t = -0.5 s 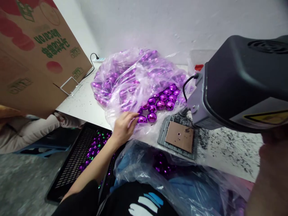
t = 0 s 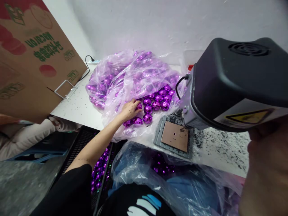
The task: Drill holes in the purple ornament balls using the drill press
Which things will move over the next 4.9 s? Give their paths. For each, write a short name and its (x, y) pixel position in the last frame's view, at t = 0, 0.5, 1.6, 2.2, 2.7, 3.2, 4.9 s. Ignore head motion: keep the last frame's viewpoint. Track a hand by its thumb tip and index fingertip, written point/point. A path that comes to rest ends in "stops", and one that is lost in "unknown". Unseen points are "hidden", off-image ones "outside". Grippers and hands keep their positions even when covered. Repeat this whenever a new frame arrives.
purple ornament ball: (139, 107) (165, 130) (179, 131) (172, 127) (179, 133) stops
left hand: (142, 108)/(141, 101) (163, 124)/(170, 129) (182, 139)/(182, 125) (174, 130)/(172, 121) (180, 138)/(179, 127) (181, 136)/(179, 127) (183, 138)/(179, 127)

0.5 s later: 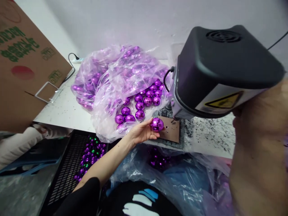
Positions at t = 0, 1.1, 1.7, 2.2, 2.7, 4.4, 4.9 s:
purple ornament ball: (157, 125) (171, 125) (164, 121) (171, 127) (170, 125) (170, 125) hidden
left hand: (154, 119)/(162, 123) (173, 131)/(173, 118) (166, 123)/(164, 115) (173, 131)/(171, 121) (173, 129)/(170, 121) (175, 130)/(171, 120) (164, 149)/(160, 130)
right hand: (260, 62)/(240, 91) (268, 63)/(236, 88) (278, 63)/(240, 88) (276, 64)/(239, 87) (268, 67)/(238, 91) unknown

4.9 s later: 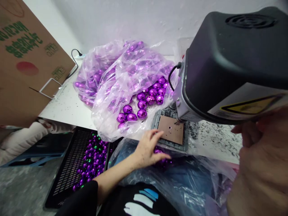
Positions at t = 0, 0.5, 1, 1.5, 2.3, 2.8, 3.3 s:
red-handled drill press lever: hidden (266, 121) (270, 118) (269, 120) (235, 139) (235, 138) (213, 137)
purple ornament ball: (142, 114) (162, 124) (167, 122) (173, 126) stops
left hand: (166, 150)/(162, 130) (164, 127)/(162, 116) (171, 127)/(167, 117) (178, 132)/(173, 120) stops

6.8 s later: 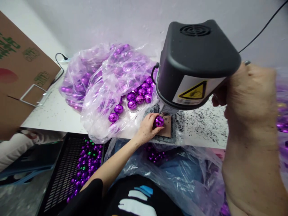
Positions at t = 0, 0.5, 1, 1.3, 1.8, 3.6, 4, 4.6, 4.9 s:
red-handled drill press lever: hidden hidden (229, 88) (210, 117) (204, 123) hidden hidden hidden hidden
purple ornament ball: (159, 122) (162, 121) (161, 121) (161, 121) (162, 120) (145, 151) hidden hidden hidden
purple ornament ball: hidden hidden hidden hidden hidden hidden hidden (147, 117) (153, 119)
left hand: (163, 126)/(160, 115) (164, 126)/(163, 117) (166, 124)/(162, 117) (166, 125)/(162, 116) (165, 125)/(162, 118) (155, 157)/(153, 139) (137, 104)/(132, 102) (147, 114)/(149, 112) (156, 122)/(153, 113)

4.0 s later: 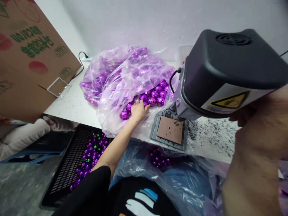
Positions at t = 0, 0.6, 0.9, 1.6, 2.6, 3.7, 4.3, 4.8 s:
red-handled drill press lever: hidden hidden hidden hidden (236, 131) (221, 137) (250, 119) (255, 106)
purple ornament ball: hidden (160, 119) (164, 122) (173, 126) (173, 127) (173, 126) (173, 125) (151, 150)
left hand: (149, 105)/(144, 103) (160, 116)/(161, 115) (168, 126)/(165, 116) (179, 131)/(174, 121) (176, 129)/(173, 121) (177, 130)/(174, 123) (177, 130)/(174, 120) (160, 160)/(152, 142)
right hand: (284, 80)/(243, 99) (280, 77)/(241, 98) (284, 75)/(241, 96) (284, 79)/(240, 99) (242, 125)/(226, 122) (219, 136)/(213, 127) (265, 113)/(232, 114) (280, 89)/(242, 107)

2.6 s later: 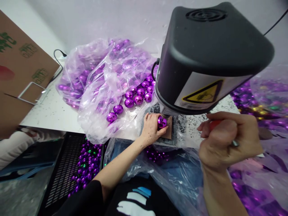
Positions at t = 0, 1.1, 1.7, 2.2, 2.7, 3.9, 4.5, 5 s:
red-handled drill press lever: (216, 125) (204, 132) (229, 112) (232, 97) hidden (234, 88) (236, 87) (233, 102)
purple ornament ball: (162, 123) (162, 123) (161, 122) (141, 151) hidden hidden hidden hidden
purple ornament ball: (138, 100) (138, 100) (138, 100) (138, 100) (138, 100) (149, 120) (160, 123) (162, 121)
left hand: (165, 125)/(162, 118) (166, 126)/(162, 119) (166, 126)/(162, 117) (150, 159)/(142, 142) (138, 121)/(139, 118) (154, 126)/(150, 113) (164, 130)/(161, 117) (166, 125)/(161, 118)
right hand: (221, 119)/(207, 115) (202, 131)/(195, 122) (242, 104)/(212, 107) (256, 76)/(221, 99) unknown

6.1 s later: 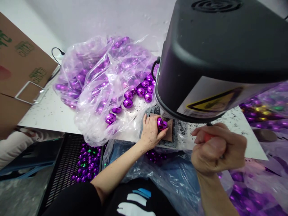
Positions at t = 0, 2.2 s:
purple ornament ball: (110, 119) (120, 119)
left hand: (166, 128)/(162, 119) (125, 125)/(121, 112)

